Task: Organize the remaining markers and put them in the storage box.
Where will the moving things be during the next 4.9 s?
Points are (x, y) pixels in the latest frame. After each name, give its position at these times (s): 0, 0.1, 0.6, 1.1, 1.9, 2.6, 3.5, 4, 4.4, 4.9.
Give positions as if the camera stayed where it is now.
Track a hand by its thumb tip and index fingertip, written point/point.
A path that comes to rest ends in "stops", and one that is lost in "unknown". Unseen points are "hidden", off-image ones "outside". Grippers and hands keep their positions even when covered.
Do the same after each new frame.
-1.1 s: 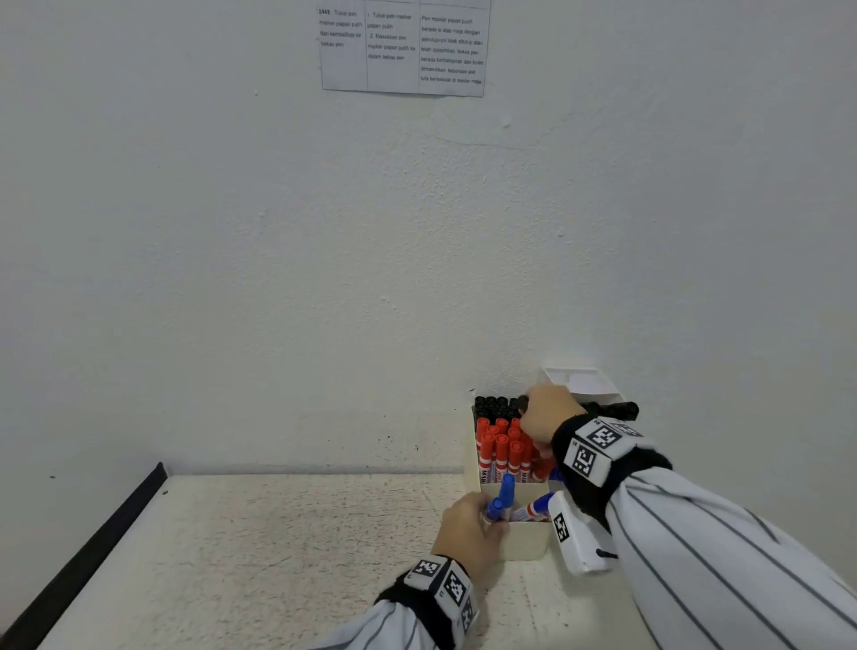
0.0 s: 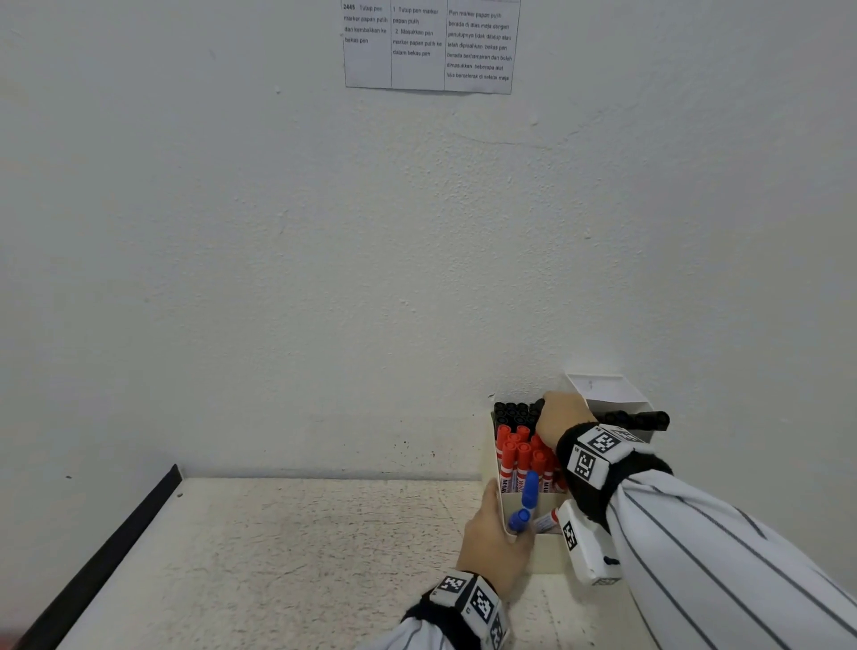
black-capped marker with red and white barrel: (540, 406) (538, 406) (538, 398) (538, 400) (554, 384) (563, 406) (556, 381) (556, 411) (541, 451) (539, 459)
light-blue-capped marker: (530, 497) (534, 498) (549, 511) stops
left hand: (532, 519)/(497, 473) (532, 518)/(497, 473) (549, 519)/(501, 475) (533, 517)/(496, 474) (534, 521)/(502, 479) (529, 519)/(497, 480) (530, 521)/(496, 482) (528, 520)/(499, 482) (528, 521)/(498, 484) (529, 520)/(505, 490)
right hand: (547, 400)/(545, 396) (547, 399)/(544, 396) (543, 401)/(549, 398) (545, 397)/(549, 396) (560, 333)/(573, 338) (570, 366)/(582, 371) (561, 324)/(568, 331) (550, 374)/(559, 369) (533, 428)/(542, 414) (532, 441)/(543, 429)

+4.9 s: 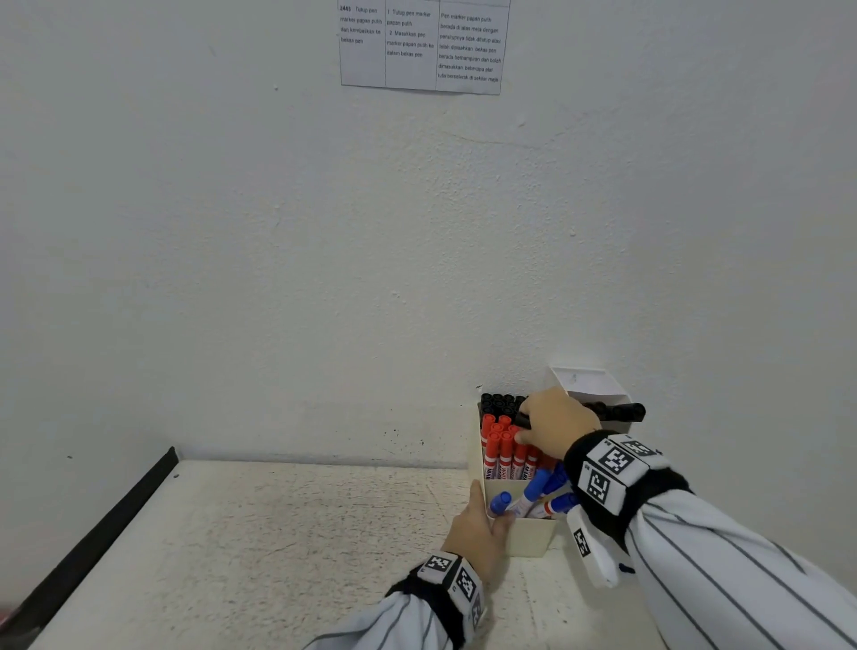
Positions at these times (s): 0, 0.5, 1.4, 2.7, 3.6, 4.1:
black-capped marker with red and white barrel: (521, 448) (560, 356) (538, 390) (531, 407) hidden hidden
left hand: (510, 506)/(489, 478) (512, 508)/(486, 475) (508, 506)/(481, 473) (511, 513)/(487, 480) (515, 511)/(521, 499) (503, 525)/(508, 480)
right hand: (514, 430)/(526, 419) (539, 322)/(561, 315) (548, 362)/(547, 342) (541, 394)/(535, 398) (551, 512)/(533, 473) (543, 506)/(537, 467)

